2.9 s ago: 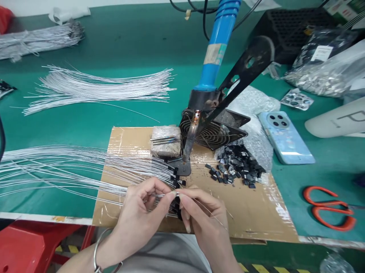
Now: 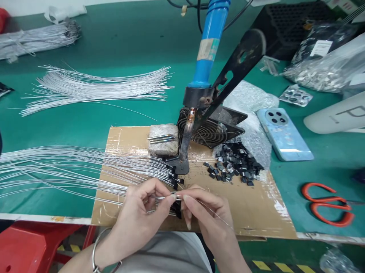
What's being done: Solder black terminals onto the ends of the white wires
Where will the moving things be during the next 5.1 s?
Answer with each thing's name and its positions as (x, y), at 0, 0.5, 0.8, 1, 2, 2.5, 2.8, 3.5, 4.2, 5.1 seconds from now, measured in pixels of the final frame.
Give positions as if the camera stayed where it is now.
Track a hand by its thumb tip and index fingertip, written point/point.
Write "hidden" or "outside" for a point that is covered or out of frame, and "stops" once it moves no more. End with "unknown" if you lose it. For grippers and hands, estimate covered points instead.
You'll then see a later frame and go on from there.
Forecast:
thin solder wire: (212, 211) (211, 206) (212, 206) (211, 206) (210, 207) (211, 208) (212, 205) (213, 204) hidden (237, 202)
small black terminal: hidden hidden hidden hidden hidden hidden hidden hidden (217, 168) (199, 183)
left hand: (171, 196)/(168, 205) (171, 197)/(170, 207) (172, 196)/(171, 207) (171, 194)/(169, 204) (170, 189)/(170, 199) (171, 191)/(170, 199) (171, 193)/(170, 201) (171, 192)/(171, 200) (173, 188)/(174, 193) (172, 187)/(172, 194)
right hand: (186, 197)/(177, 195) (183, 198)/(179, 201) (185, 198)/(179, 200) (185, 195)/(178, 198) (183, 193)/(178, 193) (183, 194)/(179, 196) (184, 195)/(181, 199) (187, 193)/(181, 196) (207, 163)/(213, 167) (201, 184)/(201, 180)

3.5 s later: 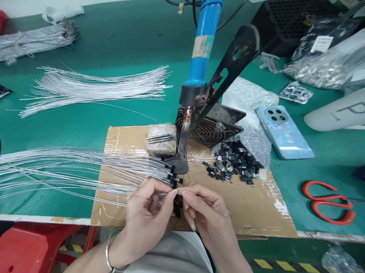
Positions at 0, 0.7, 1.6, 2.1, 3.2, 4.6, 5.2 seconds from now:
thin solder wire: (211, 204) hidden (235, 202) (225, 209) (221, 208) (212, 192) (213, 191)
pair of white wires: (106, 187) (106, 189) (107, 188) (109, 187) (110, 186) (110, 168) (110, 167)
small black terminal: hidden (216, 167) (197, 183) (185, 188) (180, 184) (177, 164) (177, 163)
left hand: (170, 191)/(169, 200) (171, 188)/(172, 192) (170, 186)/(171, 193) (172, 189)/(174, 197) (175, 186)/(177, 195) (172, 164)/(175, 169) (173, 164)/(175, 168)
right hand: (185, 193)/(179, 196) (206, 162)/(212, 166) (200, 184)/(199, 180) (189, 186)/(185, 186) (209, 186)/(189, 175) (192, 171)/(197, 184) (193, 171)/(198, 184)

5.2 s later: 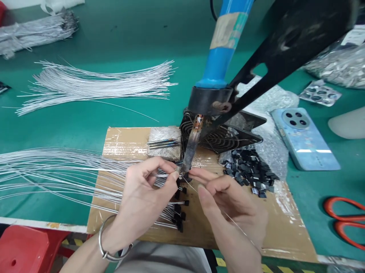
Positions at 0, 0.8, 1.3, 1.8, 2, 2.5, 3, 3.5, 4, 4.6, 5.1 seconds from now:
thin solder wire: (224, 212) (224, 213) (224, 214) (221, 213) (222, 213) (220, 213) (218, 211) (218, 210) (217, 212) stops
right hand: (199, 184)/(205, 201) (199, 184)/(203, 200) (197, 184)/(202, 199) (196, 184)/(201, 198) (196, 185)/(200, 199) (195, 184)/(200, 199) (197, 185)/(199, 199) (193, 186)/(198, 199) (193, 187)/(198, 199) (192, 186)/(196, 199) (192, 188)/(195, 197)

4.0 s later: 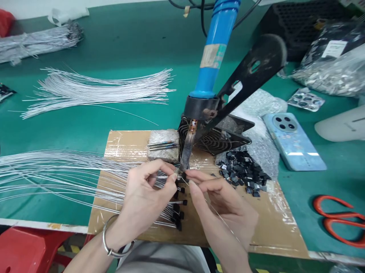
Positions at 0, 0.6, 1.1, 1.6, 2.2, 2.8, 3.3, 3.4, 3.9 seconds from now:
thin solder wire: (213, 208) (212, 208) (211, 209) (210, 210) (210, 211) (210, 211) (226, 209) (229, 204) (278, 217)
small black terminal: (180, 175) (180, 175) (179, 176) (179, 176) (179, 176) (179, 176) (177, 181) (176, 182) (173, 186)
left hand: (173, 176)/(177, 183) (172, 177)/(177, 182) (171, 176)/(176, 183) (172, 177)/(176, 184) (172, 178)/(175, 184) (172, 178)/(176, 186) (171, 181)/(173, 188) (170, 181)/(172, 189) (166, 186)/(168, 194)
right hand: (191, 186)/(195, 197) (190, 185)/(194, 196) (189, 186)/(192, 195) (189, 187)/(192, 195) (189, 188)/(190, 194) (187, 189)/(189, 193) (208, 179)/(206, 187) (226, 184)/(202, 186) (279, 186)/(236, 181)

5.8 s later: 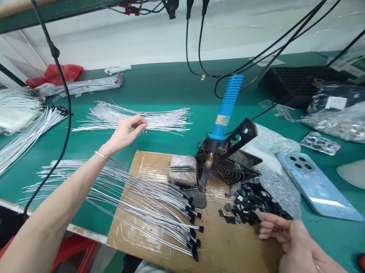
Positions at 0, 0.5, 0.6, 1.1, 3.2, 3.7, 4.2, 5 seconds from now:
thin solder wire: hidden (253, 270) (226, 263) (258, 267) (267, 268) (233, 252) (240, 251) hidden
pair of white wires: (136, 127) (132, 176) (135, 186) (129, 193) (136, 186) (131, 200) (136, 202) (135, 198)
left hand: (146, 125)/(147, 128) (136, 177)/(137, 182) (138, 185)/(141, 191) (140, 207)/(150, 216) (91, 137)/(85, 148) (184, 230)/(198, 219) (195, 222)/(193, 231) (190, 207)/(190, 214)

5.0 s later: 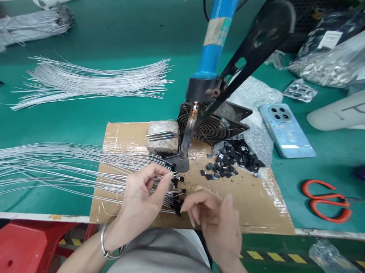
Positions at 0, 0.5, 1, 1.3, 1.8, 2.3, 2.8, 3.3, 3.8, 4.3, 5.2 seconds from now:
left hand: (170, 176)/(170, 183) (173, 182)/(173, 188) (174, 184)/(174, 191) (173, 183)/(171, 193) (173, 186)/(171, 197) (173, 189)/(172, 200) (173, 185)/(173, 197) (173, 184)/(173, 194) (172, 180)/(171, 188) (173, 185)/(177, 191) (174, 187)/(178, 193)
right hand: (226, 193)/(182, 210) (246, 187)/(206, 220) (185, 183)/(179, 181) (182, 187)/(177, 183) (184, 187)/(180, 189) (185, 188)/(182, 194) (185, 186)/(180, 190) (185, 184)/(182, 188) (189, 183)/(180, 181) (183, 187)/(181, 188) (188, 187)/(183, 190)

